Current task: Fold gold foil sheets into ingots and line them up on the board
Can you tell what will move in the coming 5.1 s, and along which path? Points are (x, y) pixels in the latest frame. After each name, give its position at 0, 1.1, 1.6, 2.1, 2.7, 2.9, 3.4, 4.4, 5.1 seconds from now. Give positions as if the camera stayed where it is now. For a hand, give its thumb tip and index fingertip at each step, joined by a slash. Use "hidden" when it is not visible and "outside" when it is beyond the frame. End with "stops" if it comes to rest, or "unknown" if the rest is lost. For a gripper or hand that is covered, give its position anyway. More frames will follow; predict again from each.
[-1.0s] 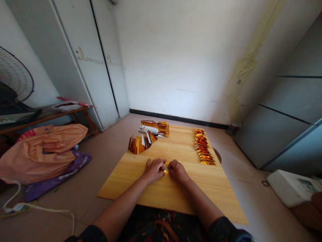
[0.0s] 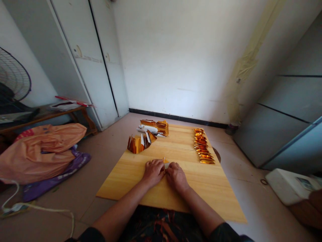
left hand: (163, 171)/(164, 169) (164, 165)/(165, 165) (163, 164)/(165, 167) (165, 166)/(165, 168) (163, 162)/(167, 160) (164, 161)/(168, 158) (162, 164)/(166, 162) (163, 165)/(166, 166) (163, 165)/(166, 165)
right hand: (167, 172)/(166, 174) (169, 166)/(171, 167) (172, 166)/(173, 168) (172, 166)/(172, 168) (175, 163)/(174, 164) (176, 163)/(175, 162) (176, 165)/(174, 165) stops

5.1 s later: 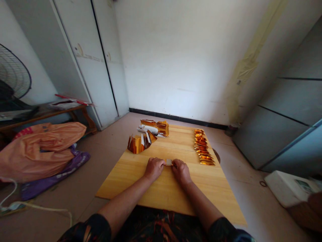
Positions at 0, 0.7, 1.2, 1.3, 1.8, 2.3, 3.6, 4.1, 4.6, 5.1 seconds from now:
left hand: (162, 165)/(165, 165) (163, 161)/(167, 156) (163, 160)/(166, 160) (163, 160)/(166, 161) stops
right hand: (175, 166)/(172, 165) (174, 161)/(174, 162) (175, 161)/(174, 161) (174, 161)/(174, 162) (175, 161)/(174, 162) (175, 161)/(174, 164) (174, 161)/(172, 162) (166, 161)/(171, 159) (178, 164)/(175, 163) (173, 163)/(176, 162)

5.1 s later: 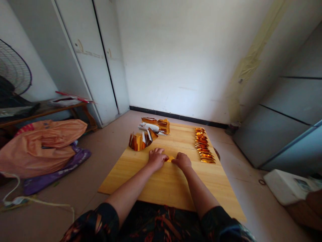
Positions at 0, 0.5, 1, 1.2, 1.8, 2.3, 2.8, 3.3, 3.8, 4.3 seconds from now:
left hand: (164, 158)/(169, 159) (167, 159)/(173, 161) (168, 159)/(172, 161) (167, 160)/(171, 161) (169, 161)/(172, 159) (170, 160)/(172, 158) stops
right hand: (174, 161)/(176, 160) (177, 159)/(177, 159) (178, 160)/(178, 160) (180, 161)/(179, 163) (177, 161)/(174, 160) (176, 160)/(174, 160) (175, 160)/(174, 160) stops

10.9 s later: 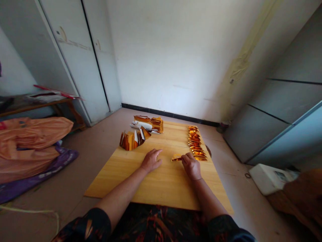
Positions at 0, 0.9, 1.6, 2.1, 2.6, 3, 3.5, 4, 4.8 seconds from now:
gold foil ingot: (178, 159) (201, 163) stops
gold foil sheet with white back: hidden hidden hidden hidden hidden hidden hidden (134, 139) (167, 163)
left hand: (159, 160)/(163, 151) (159, 161)/(163, 154) (159, 161)/(163, 155) (159, 161)/(163, 155) (159, 161)/(164, 156) (158, 158)/(163, 156) (139, 141)/(136, 140) (135, 140)/(135, 143) (155, 166)/(160, 166)
right hand: (184, 159)/(181, 160) (206, 163)/(205, 164) (205, 162)/(206, 163) (205, 162)/(206, 164) (205, 163)/(206, 163) (187, 164)/(187, 168) (164, 161)/(163, 162) (164, 161)/(163, 163) (178, 157)/(179, 149)

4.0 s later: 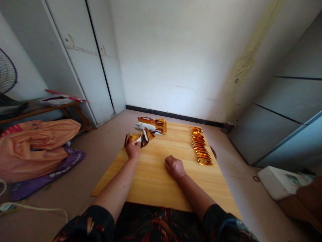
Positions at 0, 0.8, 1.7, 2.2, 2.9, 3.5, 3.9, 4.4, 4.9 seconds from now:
gold foil sheet with white back: (137, 140) (171, 164) (168, 157) (165, 169) (167, 166) (169, 159) stops
left hand: (139, 141)/(139, 145) (159, 168)/(163, 167) (164, 157)/(164, 154) (162, 157)/(164, 150) (160, 162)/(165, 158) (161, 166)/(168, 161) (164, 156)/(162, 144) (165, 158)/(166, 154) (165, 158)/(166, 157)
right hand: (167, 162)/(166, 164) (181, 158)/(182, 150) (179, 158)/(173, 156) (171, 174)/(167, 174) (172, 175)/(167, 175) (177, 162)/(174, 163) (178, 156)/(177, 155) (176, 158)/(176, 157) (175, 158)/(176, 158)

